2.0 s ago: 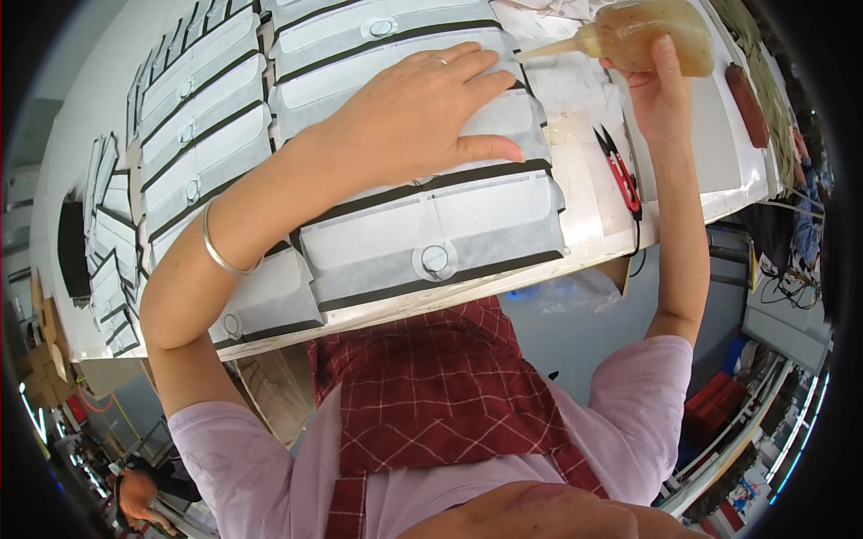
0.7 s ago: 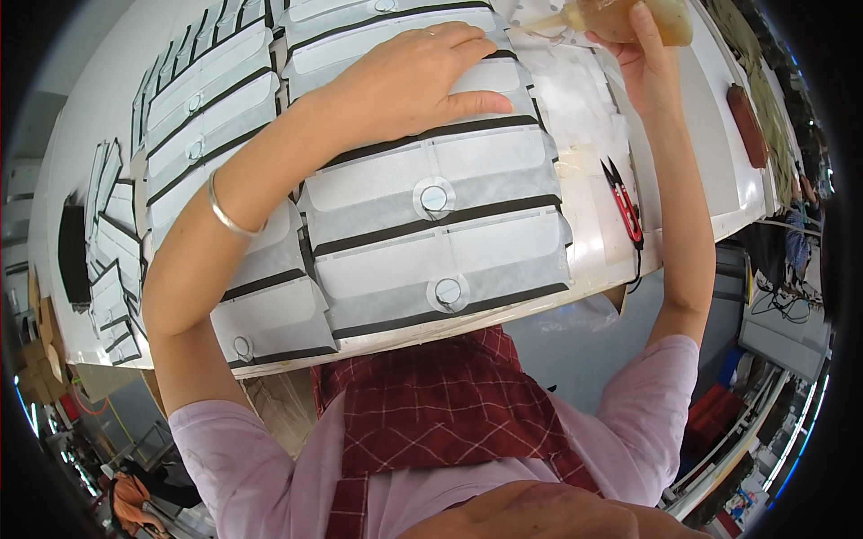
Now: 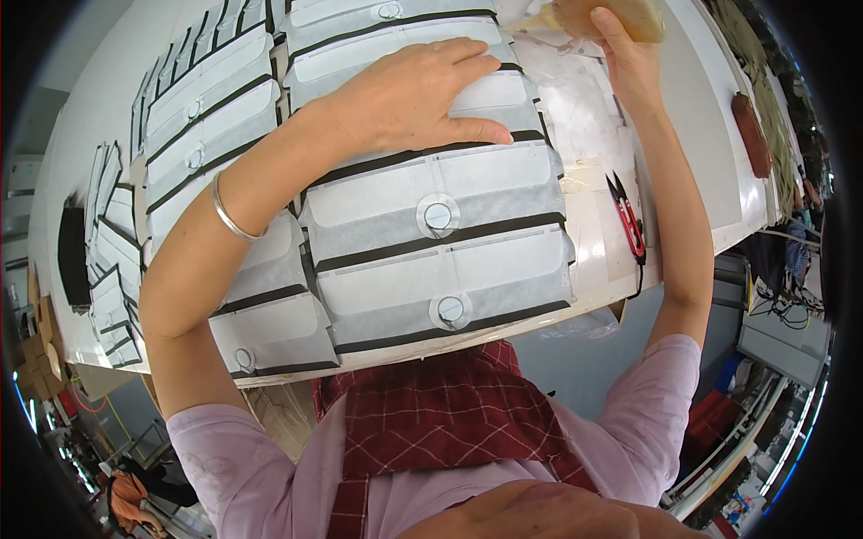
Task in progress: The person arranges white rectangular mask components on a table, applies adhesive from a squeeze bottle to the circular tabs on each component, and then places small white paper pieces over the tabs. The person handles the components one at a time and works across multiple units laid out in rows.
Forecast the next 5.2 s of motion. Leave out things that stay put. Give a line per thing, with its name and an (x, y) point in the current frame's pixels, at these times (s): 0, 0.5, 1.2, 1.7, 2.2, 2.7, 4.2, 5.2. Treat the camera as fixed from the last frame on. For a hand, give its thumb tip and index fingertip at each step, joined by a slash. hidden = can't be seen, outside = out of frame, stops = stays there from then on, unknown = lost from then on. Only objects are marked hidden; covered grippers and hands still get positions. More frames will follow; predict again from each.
amber glue squeeze bottle: (610, 16) (680, 2) outside outside (764, 56) (689, 180) (677, 156) (677, 156)
stack of white paper strips: hidden hidden hidden hidden hidden hidden (373, 251) (354, 335)
left hand: (497, 140)/(483, 62) (508, 98)/(489, 37) (491, 78)/(469, 17) (494, 86)/(471, 14) (500, 66)/(475, 11) (569, 109)/(577, 83) (372, 258)/(376, 238) (277, 345)/(281, 333)
right hand: (592, 12)/outside outside outside outside unknown

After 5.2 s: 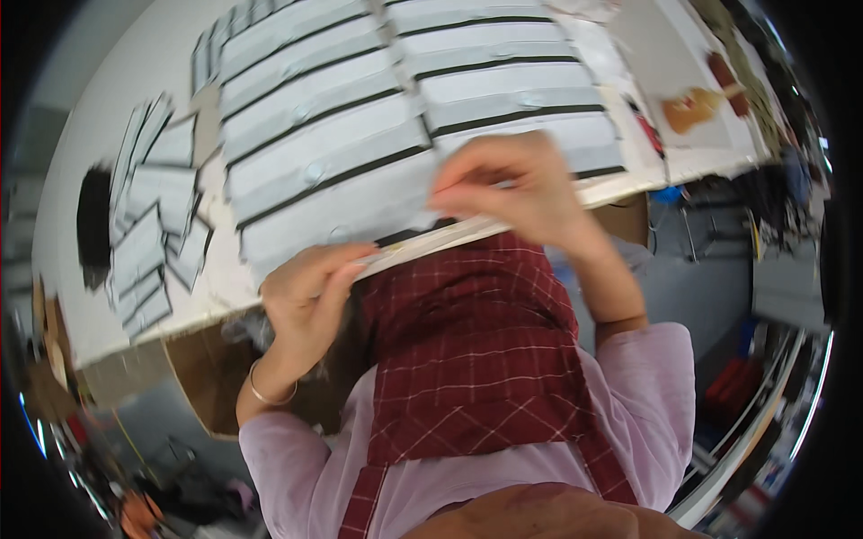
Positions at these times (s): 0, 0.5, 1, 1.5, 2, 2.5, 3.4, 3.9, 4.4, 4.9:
stack of white paper strips: (445, 245) (431, 287) (445, 273) (459, 258) (484, 235) (489, 238) (403, 183) (425, 219) (446, 252) (445, 259)
small white paper strip: hidden (499, 170) (475, 171) (457, 170) (452, 170) (452, 169) (446, 169) stops
small white paper strip: hidden hidden hidden hidden hidden hidden hidden (443, 188) (437, 179) (428, 172)
left hand: (356, 262)/(361, 248) (408, 283)/(409, 270) (392, 244)/(387, 238) (428, 262)/(423, 250) (448, 239)/(445, 233) (449, 242)/(448, 236) (400, 196)/(397, 187) (382, 238)/(382, 227) (422, 256)/(413, 247) (421, 256)/(411, 257)
right hand: (439, 203)/(438, 198) (489, 155)/(493, 150) (463, 155)/(471, 151) (450, 156)/(453, 152) (445, 156)/(446, 149) (484, 159)/(457, 149) (418, 179)/(417, 171) (441, 172)/(433, 165) (429, 158)/(429, 156) (432, 145)/(425, 130)

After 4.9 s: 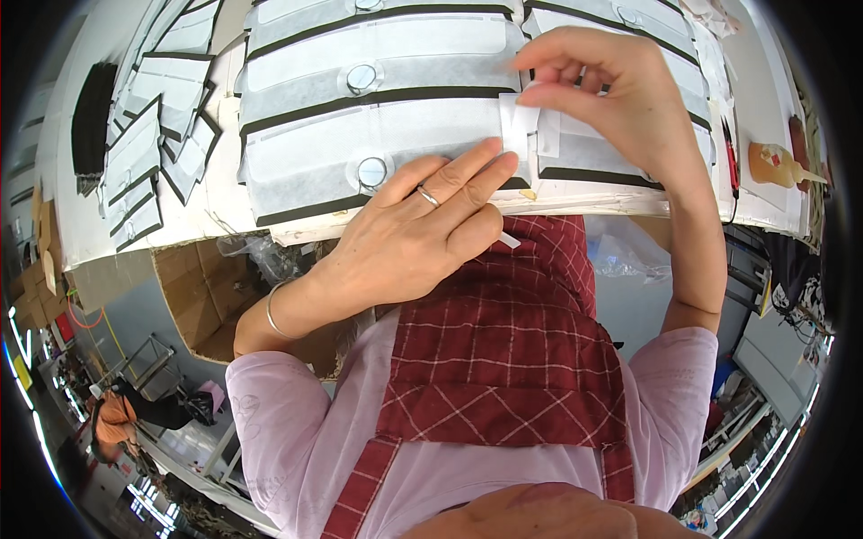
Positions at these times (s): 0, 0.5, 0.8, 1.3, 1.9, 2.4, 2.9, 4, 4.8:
stack of white paper strips: (507, 240) (521, 219) (532, 181) (547, 122) (548, 122) hidden hidden hidden hidden
small white paper strip: (529, 117) (556, 62) (542, 54) (543, 51) (541, 47) (545, 40) stops
small white paper strip: hidden hidden hidden hidden hidden hidden (525, 122) (509, 65) (502, 54)
left hand: (477, 227)/(466, 225) (470, 205)/(473, 201) (481, 144)/(489, 136) (505, 108)/(515, 102) (508, 106)/(521, 96) (421, 150)/(431, 144) (431, 200)/(433, 194) (463, 132)/(456, 125) (455, 129)/(449, 125)
right hand: (532, 96)/(529, 75) (549, 42)/(561, 39) (537, 30)/(542, 27) (530, 30)/(541, 27) (577, 54)/(542, 24) (542, 115)/(548, 99) (522, 103)/(535, 93) (499, 39)/(520, 45) (554, 49)/(542, 37)

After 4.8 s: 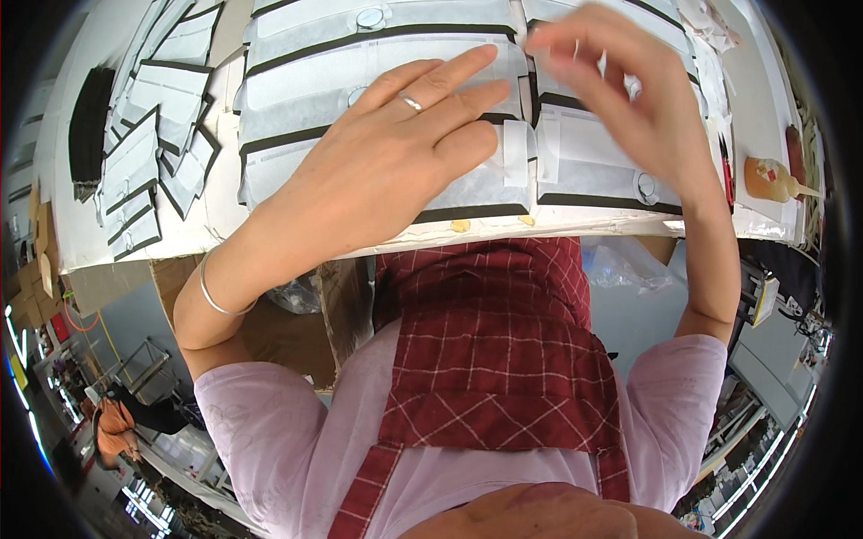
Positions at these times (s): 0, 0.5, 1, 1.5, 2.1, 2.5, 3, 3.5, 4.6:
stack of white paper strips: hidden hidden hidden (512, 108) (523, 60) (515, 57) (528, 61) (515, 5) hidden
small white paper strip: hidden hidden hidden hidden (556, 84) (530, 12) (534, 11) (528, 13) (530, 3)
left hand: (455, 153)/(450, 149) (446, 211)/(439, 205) (473, 202)/(473, 188) (504, 129)/(498, 121) (514, 62)/(514, 82) (480, 53)/(479, 44) (493, 51)/(501, 42) (495, 8)/outside (462, 61)/(455, 55)
right hand: (556, 72)/(545, 60) (565, 189)/(511, 174) (560, 202)/(520, 173) (566, 170)/(561, 120) (577, 65)/(575, 69) outside outside (552, 10)/outside outside

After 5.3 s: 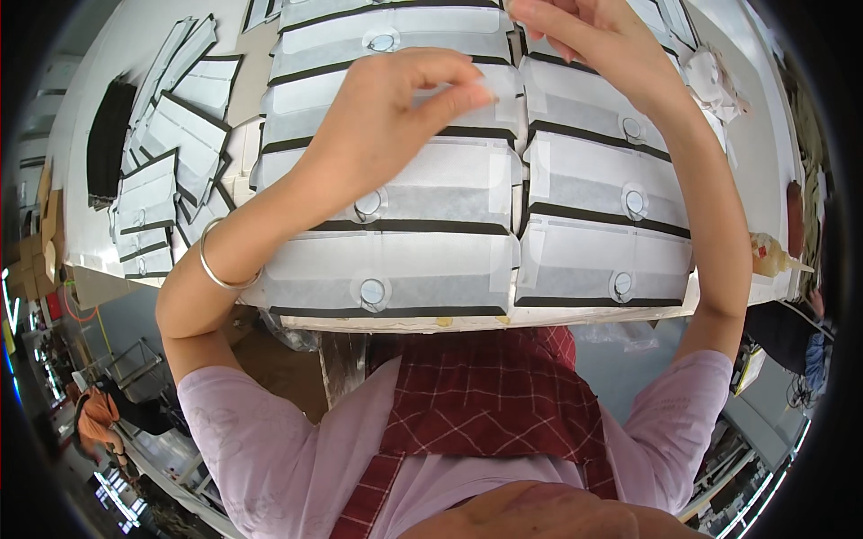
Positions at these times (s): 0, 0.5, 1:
stack of white paper strips: (495, 81) (469, 41) (512, 60)
small white paper strip: hidden (520, 70) (530, 37)
left hand: (482, 99)/(464, 106) (476, 58)/(474, 73) (489, 55)/(494, 48)
right hand: (509, 19)/(514, 26) (540, 52)/(547, 58) (531, 15)/(538, 17)

